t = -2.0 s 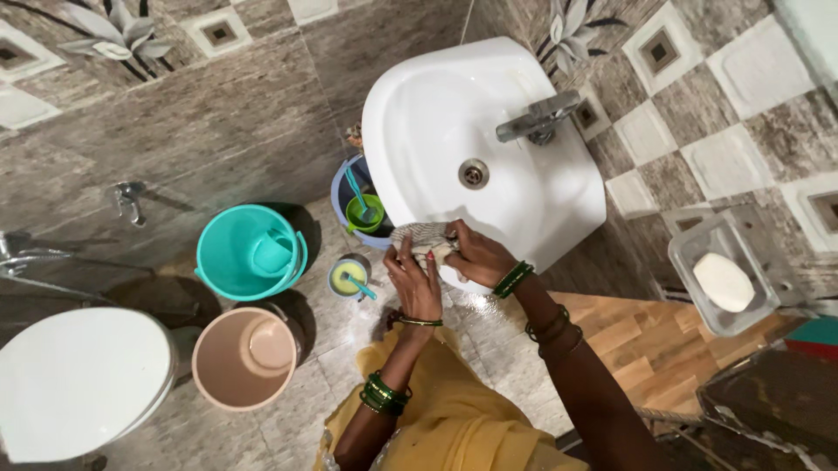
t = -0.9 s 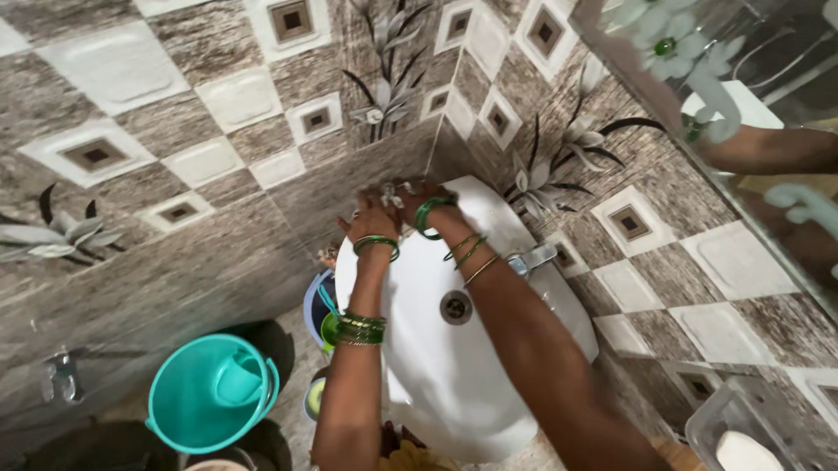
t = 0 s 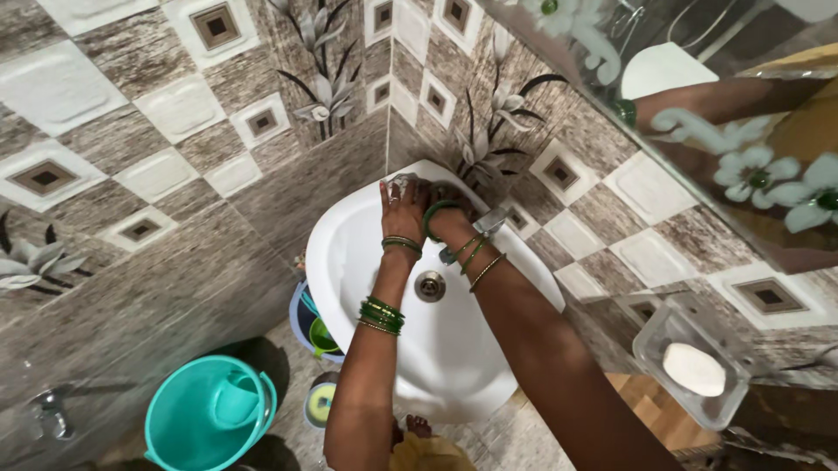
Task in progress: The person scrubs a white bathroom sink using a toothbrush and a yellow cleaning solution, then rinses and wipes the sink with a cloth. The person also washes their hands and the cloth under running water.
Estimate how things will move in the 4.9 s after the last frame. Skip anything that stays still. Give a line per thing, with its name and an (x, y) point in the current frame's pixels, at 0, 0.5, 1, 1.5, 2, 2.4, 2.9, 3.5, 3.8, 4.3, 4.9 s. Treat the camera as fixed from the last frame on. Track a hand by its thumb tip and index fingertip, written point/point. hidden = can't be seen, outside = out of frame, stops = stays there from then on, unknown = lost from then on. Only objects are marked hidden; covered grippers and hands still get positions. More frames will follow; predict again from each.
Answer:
grey striped cloth: (409, 186) (360, 193) (387, 178) (410, 185) (397, 176) (401, 180) (449, 185) (393, 176) (349, 198) (315, 286) (382, 355)
left hand: (425, 204)/(426, 183) (361, 211)/(355, 197) (386, 195)/(385, 181) (400, 203)/(403, 184) (387, 192)/(376, 179) (400, 199)/(402, 179) (455, 213)/(456, 194) (395, 181)/(382, 173) (337, 209)/(320, 202) (336, 301)/(320, 300) (396, 378)/(371, 353)
right hand: (431, 229)/(430, 188) (368, 209)/(368, 193) (402, 187)/(398, 171) (423, 220)/(421, 187) (398, 198)/(398, 180) (411, 200)/(414, 176) (462, 195)/(468, 180) (407, 184)/(407, 169) (355, 212)/(340, 191) (340, 298)/(312, 289) (402, 361)/(397, 334)

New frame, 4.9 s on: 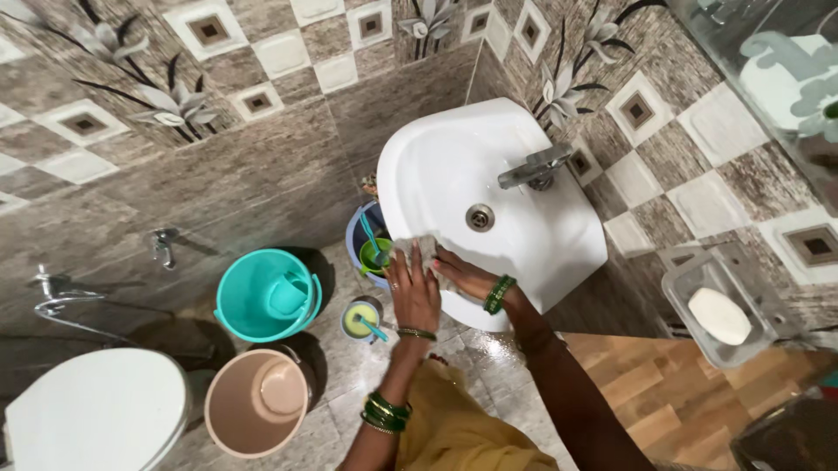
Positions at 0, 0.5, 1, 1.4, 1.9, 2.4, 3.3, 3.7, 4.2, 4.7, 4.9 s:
grey striped cloth: (422, 254) (414, 154) (437, 187) (446, 256) (459, 280) (418, 155) (512, 213) (535, 230) (531, 190) (537, 185) (550, 196)
left hand: (431, 272)/(414, 244) (409, 173)/(404, 142) (433, 200)/(426, 175) (452, 265)/(440, 248) (458, 277)/(449, 259) (418, 196)/(417, 169) (506, 255)/(505, 237) (519, 251)/(511, 230) (528, 208)/(512, 196) (539, 207)/(533, 189) (548, 220)/(546, 204)
right hand: (438, 265)/(438, 246) (410, 181)/(417, 163) (434, 211)/(441, 185) (451, 280)/(449, 263) (460, 282)/(459, 275) (421, 189)/(424, 158) (517, 222)/(526, 194) (519, 259)/(542, 231) (542, 198)/(563, 163) (551, 188)/(568, 149) (562, 201)/(568, 170)

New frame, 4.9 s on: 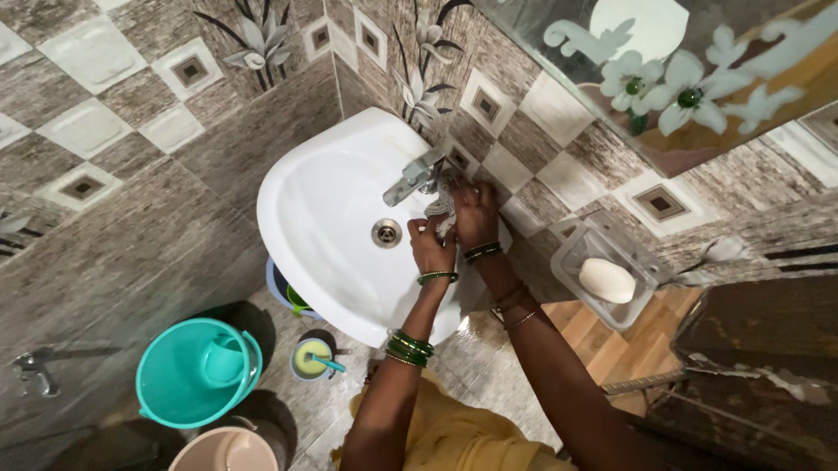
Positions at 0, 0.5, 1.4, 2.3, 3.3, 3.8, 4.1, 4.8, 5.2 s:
grey striped cloth: (444, 205) (443, 212) (466, 221) (477, 224) (446, 224) (429, 293) (392, 321) (433, 317) (359, 324)
left hand: (449, 229)/(442, 214) (451, 229)/(446, 214) (465, 241)/(465, 223) (465, 229)/(473, 216) (444, 266)/(426, 235) (420, 297)/(415, 298) (393, 325)/(376, 326) (433, 342)/(430, 295) (354, 342)/(355, 303)
right hand: (457, 206)/(451, 177) (456, 212)/(451, 179) (477, 238)/(484, 211) (466, 238)/(498, 220) (444, 241)/(452, 209) (431, 294)/(443, 282) (397, 331)/(408, 311) (433, 330)/(437, 295) (367, 341)/(371, 299)

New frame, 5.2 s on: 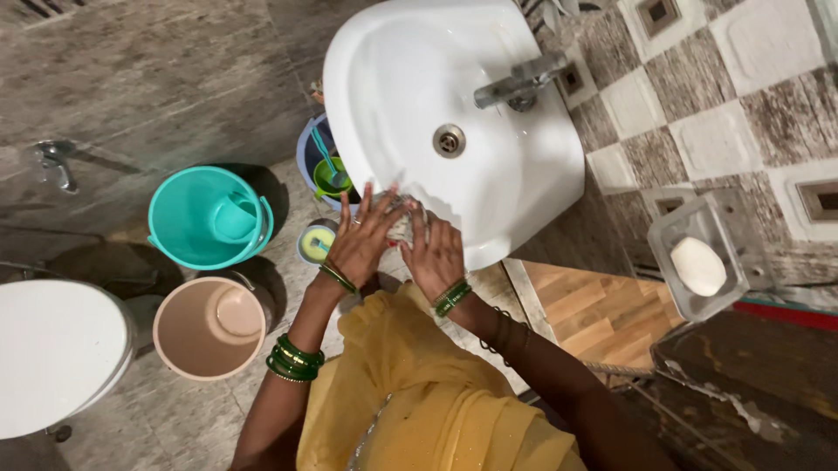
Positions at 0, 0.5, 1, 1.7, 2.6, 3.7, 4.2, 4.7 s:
grey striped cloth: (402, 225) (355, 108) (372, 63) (362, 156) (406, 106) (433, 142) (466, 207) (427, 163)
left hand: (393, 241)/(409, 201) (344, 142)/(346, 91) (349, 87)/(362, 49) (357, 181)/(361, 144) (415, 122)/(416, 112) (433, 159)/(431, 148) (456, 206)/(454, 200) (405, 160)/(405, 159)
right hand: (402, 246)/(421, 205) (350, 142)/(355, 90) (349, 80)/(368, 38) (368, 185)/(365, 139) (420, 129)/(419, 101) (435, 151)/(434, 133) (476, 211)/(470, 204) (438, 171)/(419, 146)

